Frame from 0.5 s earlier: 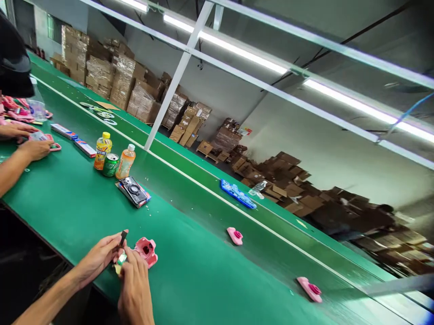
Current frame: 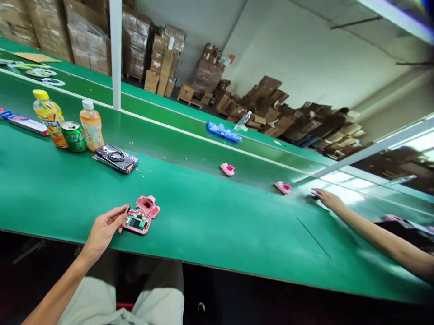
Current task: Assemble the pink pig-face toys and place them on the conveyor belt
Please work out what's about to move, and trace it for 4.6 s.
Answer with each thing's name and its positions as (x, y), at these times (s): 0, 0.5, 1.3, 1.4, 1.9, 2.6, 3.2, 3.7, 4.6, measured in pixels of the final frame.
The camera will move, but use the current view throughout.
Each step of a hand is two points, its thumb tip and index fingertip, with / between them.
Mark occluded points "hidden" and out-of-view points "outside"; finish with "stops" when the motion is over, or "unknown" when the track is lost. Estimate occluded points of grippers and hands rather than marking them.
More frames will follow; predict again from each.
pink pig-face toy: (141, 216) (141, 216) (142, 223) (143, 223) (144, 220) (145, 224) (134, 223) (107, 190) (101, 174)
small battery with yellow end: (128, 209) (139, 225) (137, 228) (138, 230) (139, 231) (142, 232) (133, 229) hidden hidden
left hand: (129, 213)/(130, 206) (137, 230)/(142, 225) (131, 223)/(138, 224) (132, 225)/(138, 225) (134, 235)/(140, 225) (135, 237)/(139, 233) (128, 234)/(129, 224) (89, 181)/(111, 169) (80, 172)/(99, 164)

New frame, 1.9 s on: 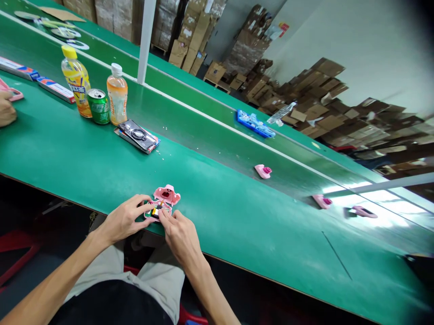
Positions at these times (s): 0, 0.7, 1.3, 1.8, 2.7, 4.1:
pink pig-face toy: (162, 203) (163, 207) (154, 205) (138, 168) (132, 150) (158, 175)
left hand: (151, 215)/(157, 207) (151, 218)/(155, 214) (146, 214)/(148, 205) (119, 155)/(139, 146) (110, 144)/(127, 139) (153, 169)/(154, 164)
right hand: (167, 220)/(156, 210) (183, 214)/(174, 213) (152, 190)/(162, 189) (139, 161)/(127, 150) (130, 158)/(137, 155) (174, 177)/(174, 177)

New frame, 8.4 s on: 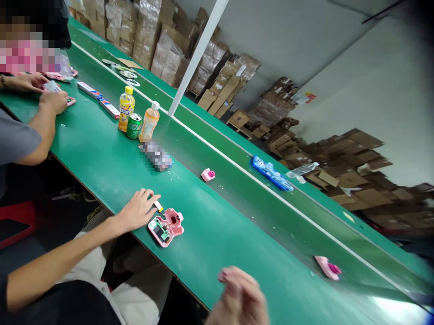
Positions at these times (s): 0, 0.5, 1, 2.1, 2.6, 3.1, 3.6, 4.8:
pink pig-face toy: (165, 227) (161, 225) (171, 217) (165, 214) stops
small battery with yellow end: (158, 206) (157, 204) (156, 202) (157, 204) (158, 203) (159, 215) hidden hidden

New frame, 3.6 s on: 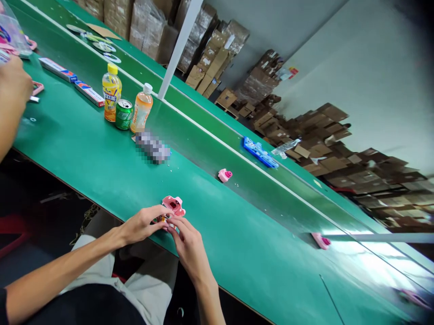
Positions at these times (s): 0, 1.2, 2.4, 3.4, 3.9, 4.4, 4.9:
pink pig-face toy: (172, 211) (171, 213) (167, 203) (168, 191) (170, 185) (182, 175) (178, 178)
small battery with yellow end: (163, 219) (165, 220) (164, 207) (165, 196) hidden hidden hidden
left hand: (166, 222)/(174, 215) (162, 223)/(169, 216) (160, 208)/(160, 197) (157, 180)/(168, 179) (160, 166)/(174, 173) unknown
right hand: (170, 226)/(163, 222) (169, 228)/(161, 219) (168, 195)/(172, 194) (176, 182)/(171, 176) (176, 180)/(168, 170) (186, 181)/(181, 182) (178, 188)/(175, 185)

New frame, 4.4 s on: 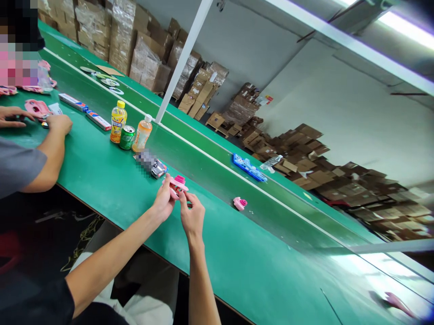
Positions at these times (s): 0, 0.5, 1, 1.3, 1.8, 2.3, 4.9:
pink pig-face toy: (178, 187) (178, 191) (183, 199) (184, 200) (181, 200) (204, 191) (240, 206)
right hand: (181, 191)/(177, 193) (175, 199)/(172, 196) (178, 207)/(174, 202) (183, 204)/(182, 199) (178, 204)/(176, 205) (205, 196)/(204, 200) (205, 199)/(205, 196)

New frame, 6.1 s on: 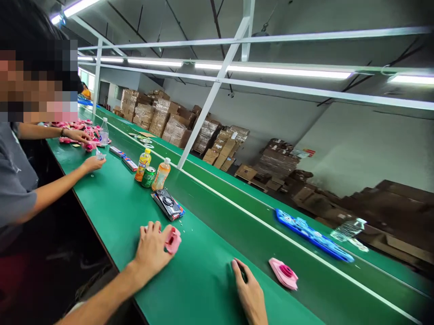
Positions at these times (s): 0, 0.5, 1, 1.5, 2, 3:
pink pig-face toy: (170, 240) (199, 295) (189, 293) (193, 281) (172, 281) (172, 281)
left hand: (172, 244)/(172, 232) (180, 280)/(183, 257) (173, 273)/(173, 261) (173, 256)/(180, 253) (180, 272)/(184, 256) (178, 270)/(185, 261)
right hand: (232, 261)/(231, 260) (208, 286)/(202, 279) (201, 285)/(201, 273) (175, 264)/(174, 260) (178, 259)/(173, 263) (177, 280)/(168, 283)

